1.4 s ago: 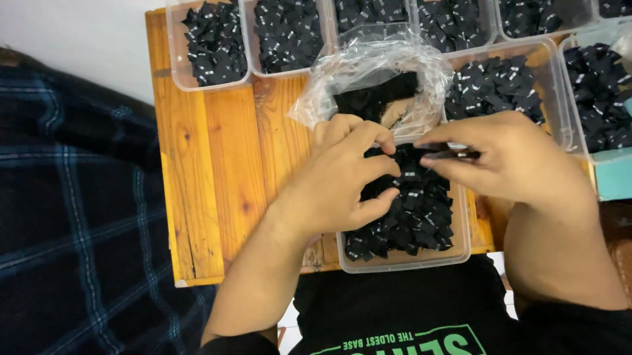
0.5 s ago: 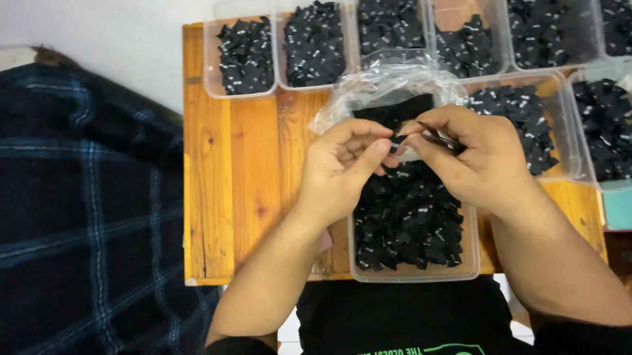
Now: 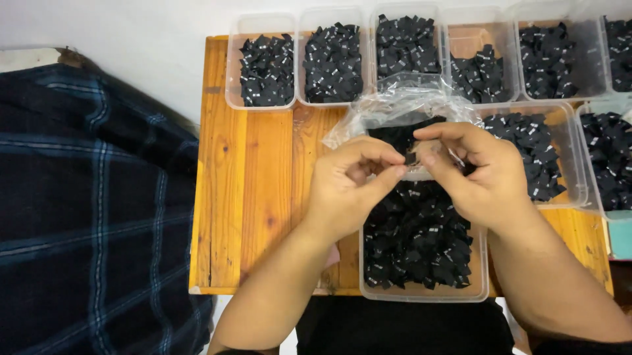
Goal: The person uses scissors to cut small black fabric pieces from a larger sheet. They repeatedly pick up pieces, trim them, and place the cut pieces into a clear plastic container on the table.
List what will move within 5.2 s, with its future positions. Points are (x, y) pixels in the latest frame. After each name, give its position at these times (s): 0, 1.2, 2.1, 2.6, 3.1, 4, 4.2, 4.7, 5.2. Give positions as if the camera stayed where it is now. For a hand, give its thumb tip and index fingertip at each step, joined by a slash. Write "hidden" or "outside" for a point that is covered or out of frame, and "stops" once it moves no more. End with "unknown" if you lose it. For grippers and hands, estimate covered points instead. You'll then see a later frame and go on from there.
small black thread snips: (458, 160) (483, 140) (477, 141) (478, 146) (477, 147) (476, 146) (464, 145) (438, 154) (435, 156)
small black fabric label: (409, 158) (433, 141) (427, 148) (435, 154) (435, 156) (433, 149) (427, 142) (427, 147) (426, 148)
left hand: (403, 169)/(400, 162) (429, 141)/(430, 129) (432, 151)/(428, 122) (433, 160)/(425, 108) (432, 163)/(428, 112) (432, 156)/(434, 138) (424, 149)/(426, 136) (422, 146)/(426, 141) (421, 148)/(426, 143)
right hand: (427, 154)/(421, 137) (448, 146)/(441, 134) (439, 145)/(441, 140) (439, 151)/(439, 144) (441, 150)/(440, 146) (445, 147)/(443, 140) (463, 142)/(439, 148) (447, 151)/(427, 164) (440, 153)/(425, 166)

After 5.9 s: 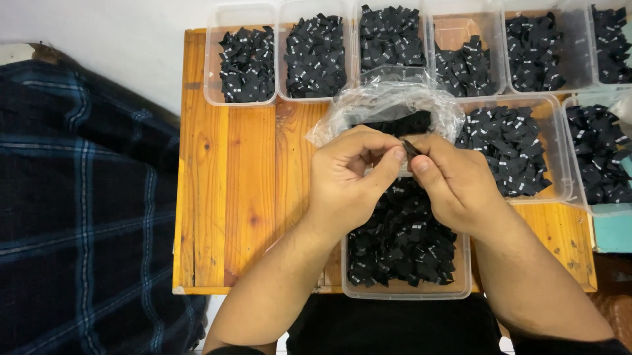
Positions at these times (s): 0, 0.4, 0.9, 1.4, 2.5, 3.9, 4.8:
small black thread snips: (413, 152) (410, 152) (408, 151) (424, 141) (457, 143) (446, 160) (457, 153)
small black fabric label: (402, 145) (400, 145) (401, 145) (407, 144) (413, 143) (400, 144) (412, 154)
left hand: (400, 147)/(404, 147) (397, 148)/(401, 148) (396, 146)/(399, 150) (399, 146)/(405, 144) (405, 152)/(409, 126) (399, 148)/(392, 112) (407, 159)/(405, 116)
right hand: (418, 147)/(404, 162) (412, 149)/(403, 163) (411, 150)/(404, 164) (434, 143)/(414, 166) (430, 145)/(427, 130) (418, 150)/(411, 143) (423, 156)/(421, 148)

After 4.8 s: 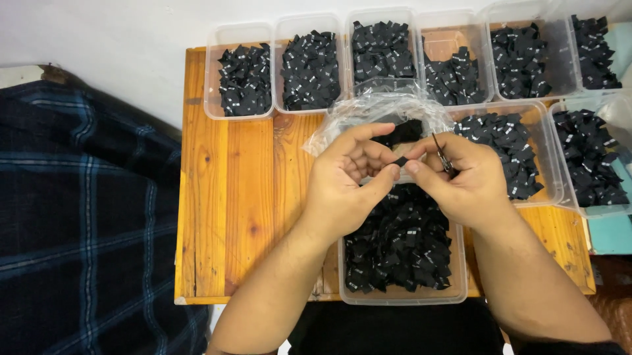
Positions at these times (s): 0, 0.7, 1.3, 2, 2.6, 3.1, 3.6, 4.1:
small black thread snips: (444, 160) (445, 158) (445, 163) (446, 166) (410, 157) (405, 165) stops
small black fabric label: (401, 162) (400, 157) (400, 158) (400, 155) (381, 145) (380, 150) stops
left hand: (396, 167)/(392, 126) (396, 160)/(399, 155) (396, 161)/(400, 159) (396, 159)/(397, 152) (376, 148)/(382, 145) (376, 152)/(384, 151) stops
right hand: (413, 164)/(410, 156) (413, 160)/(413, 149) (408, 164)/(408, 153) (410, 166)/(410, 159) (416, 157)/(392, 160) stops

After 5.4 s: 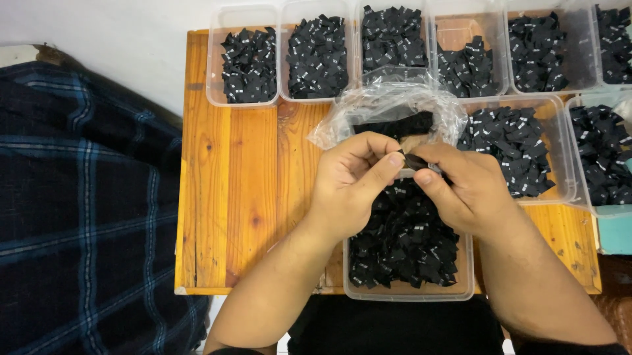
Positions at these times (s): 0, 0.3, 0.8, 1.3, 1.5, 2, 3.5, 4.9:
small black thread snips: (421, 164) (422, 167) (424, 172) (424, 171) (424, 171) (429, 157) (423, 165) (457, 157)
left hand: (398, 153)/(401, 156) (402, 160)/(404, 167) (403, 162)/(405, 170) (403, 162)/(406, 168) (403, 162)/(406, 168) (395, 150)/(399, 153) (406, 160)/(408, 163) (408, 155)/(417, 137)
right hand: (421, 163)/(408, 158) (420, 169)/(408, 158) (420, 178)/(410, 164) (424, 173)/(411, 164) (423, 174)/(411, 165) (427, 161)/(411, 161) (422, 165)/(408, 157) (424, 155)/(423, 141)

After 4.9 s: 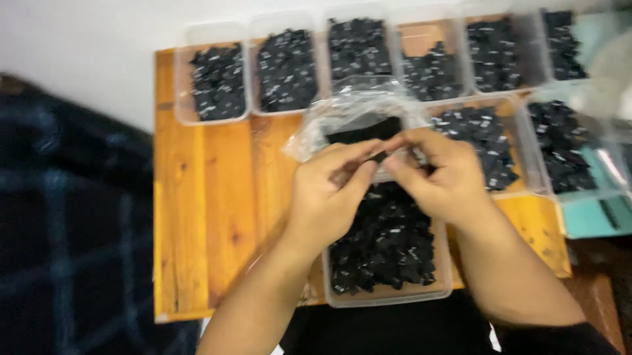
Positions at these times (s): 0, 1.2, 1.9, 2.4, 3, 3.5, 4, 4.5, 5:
small black thread snips: (423, 161) (472, 140) (436, 163) (443, 159) (432, 178) (430, 180) (426, 156) (421, 153) (422, 149)
small black fabric label: hidden hidden hidden hidden (379, 197) (389, 194) (385, 161) stops
left hand: (375, 163)/(382, 144) (386, 210)/(381, 205) (386, 220)/(382, 216) (379, 225)/(376, 223) (385, 207)/(383, 175) (385, 211)/(388, 171) (383, 172)/(379, 154) (376, 164)/(373, 158) (380, 164)/(379, 158)
right hand: (392, 161)/(391, 147) (444, 132)/(431, 127) (407, 169)/(398, 161) (410, 159)/(405, 153) (399, 197)/(394, 185) (398, 197)/(402, 197) (392, 167)/(394, 160) (385, 159)/(383, 149) (387, 157)/(386, 150)

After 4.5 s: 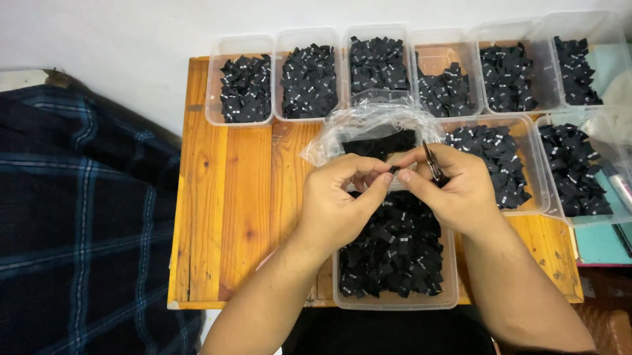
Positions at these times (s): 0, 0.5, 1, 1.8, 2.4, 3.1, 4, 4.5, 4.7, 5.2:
small black thread snips: (434, 166) (436, 162) (435, 161) (399, 173) (397, 175) (397, 177) (396, 178) (398, 174) (404, 171) (414, 174)
small black fabric label: (394, 170) (396, 169) (390, 164) (376, 163) (382, 169) (386, 172) (385, 173) (382, 168) (377, 160) (379, 162)
left hand: (391, 174)/(388, 168) (394, 173)/(393, 167) (386, 168)/(388, 160) (373, 164)/(379, 156) (379, 168)/(384, 166) (385, 170)/(387, 169) (381, 170)/(387, 167) (376, 169)/(383, 161) (373, 168)/(380, 152) (379, 166)/(380, 143)
right hand: (399, 170)/(397, 160) (400, 168)/(400, 162) (403, 162)/(402, 155) (400, 175)/(386, 188) (396, 176)/(393, 196) (399, 180)/(392, 190) (399, 183)/(398, 196) (405, 173)/(400, 197) (399, 178)/(395, 187) (388, 178)/(386, 168)

